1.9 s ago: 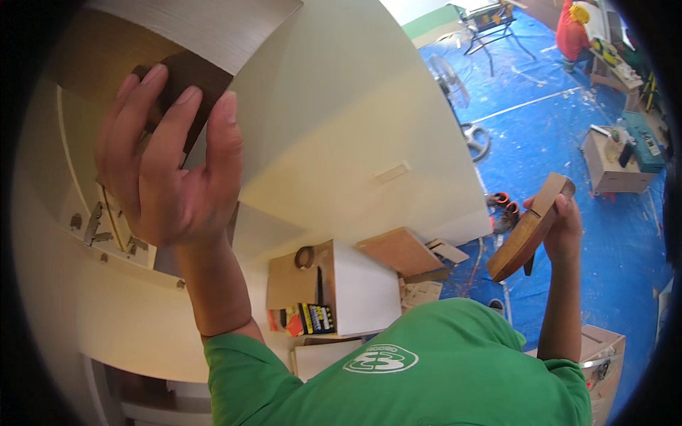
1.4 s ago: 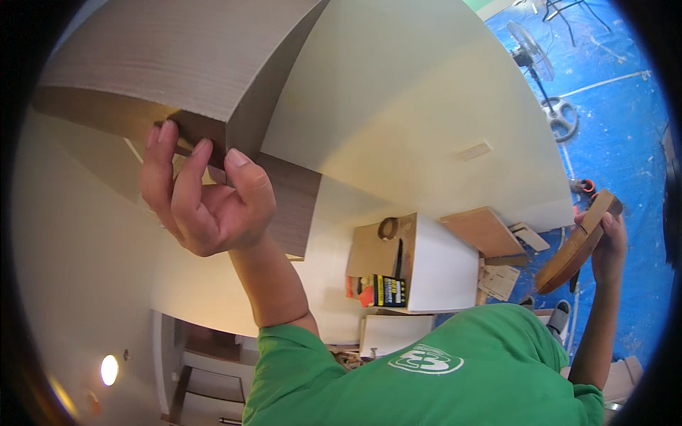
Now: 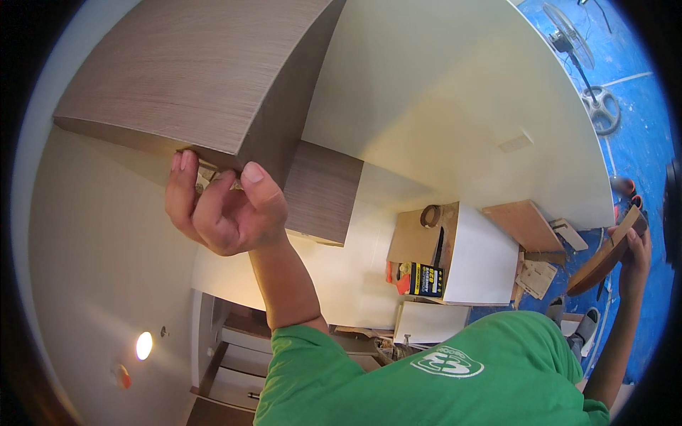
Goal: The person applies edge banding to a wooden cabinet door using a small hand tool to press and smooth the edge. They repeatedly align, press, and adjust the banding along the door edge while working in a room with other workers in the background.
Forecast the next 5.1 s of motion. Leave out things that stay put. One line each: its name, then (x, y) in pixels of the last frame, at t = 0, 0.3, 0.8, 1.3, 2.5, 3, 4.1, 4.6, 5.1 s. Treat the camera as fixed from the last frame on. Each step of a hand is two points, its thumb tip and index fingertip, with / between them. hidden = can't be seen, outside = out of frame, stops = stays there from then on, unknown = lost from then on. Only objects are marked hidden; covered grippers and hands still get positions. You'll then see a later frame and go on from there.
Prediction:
wooden hand plane: (607, 253) (602, 254) (620, 252) (624, 292) (635, 259) (632, 260) (622, 281) (603, 213) (313, 155)
left hand: (242, 168)/(226, 178) (233, 166)/(195, 150) (253, 145)/(223, 138) (167, 119)/(144, 105) (275, 160)/(244, 166) (271, 156)/(256, 169) (290, 156)/(267, 167) (275, 182)/(254, 180) (276, 189)/(254, 170)
right hand: (632, 228)/(628, 214) (628, 231)/(626, 209) (641, 215)/(630, 214) (629, 278)/(636, 260) (639, 280)/(637, 260) (635, 282)/(636, 247) (618, 306)/(614, 282) (551, 295)/(568, 198) (305, 239)/(327, 166)

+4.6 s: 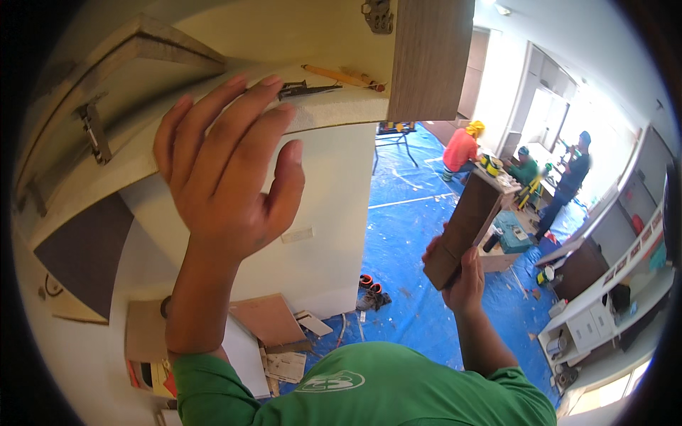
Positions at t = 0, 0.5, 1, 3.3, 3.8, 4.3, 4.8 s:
wooden hand plane: (465, 228) (453, 160) (478, 179) outside stops
left hand: (274, 141)/(281, 112) (282, 151)/(276, 101) (282, 153)/(282, 103) unknown
right hand: (473, 248)/(446, 228) (436, 204)/(412, 167) (442, 228)/(420, 175) outside outside outside outside

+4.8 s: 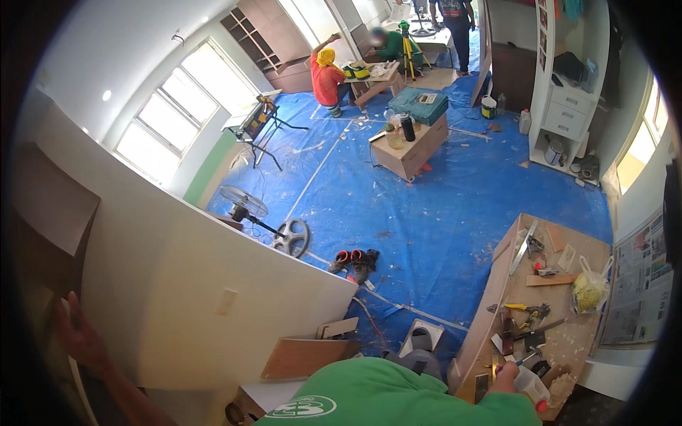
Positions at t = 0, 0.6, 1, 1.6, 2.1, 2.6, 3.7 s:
claw hammer: hidden (504, 255) (247, 268) (129, 295) (122, 289) (125, 299) (137, 314)
left hand: (71, 300)/(60, 292) (79, 289)/(64, 285) (78, 315)/(62, 309) (77, 307)/(63, 305) (72, 316)/(63, 308) (75, 307)/(63, 304) (74, 310)/(63, 306)
right hand: (508, 361)/(507, 362) (499, 258)/(496, 262) (252, 305)/(250, 286) (135, 320)/(153, 317) (130, 317)/(150, 314) (130, 322)/(149, 316) (138, 339)/(157, 330)

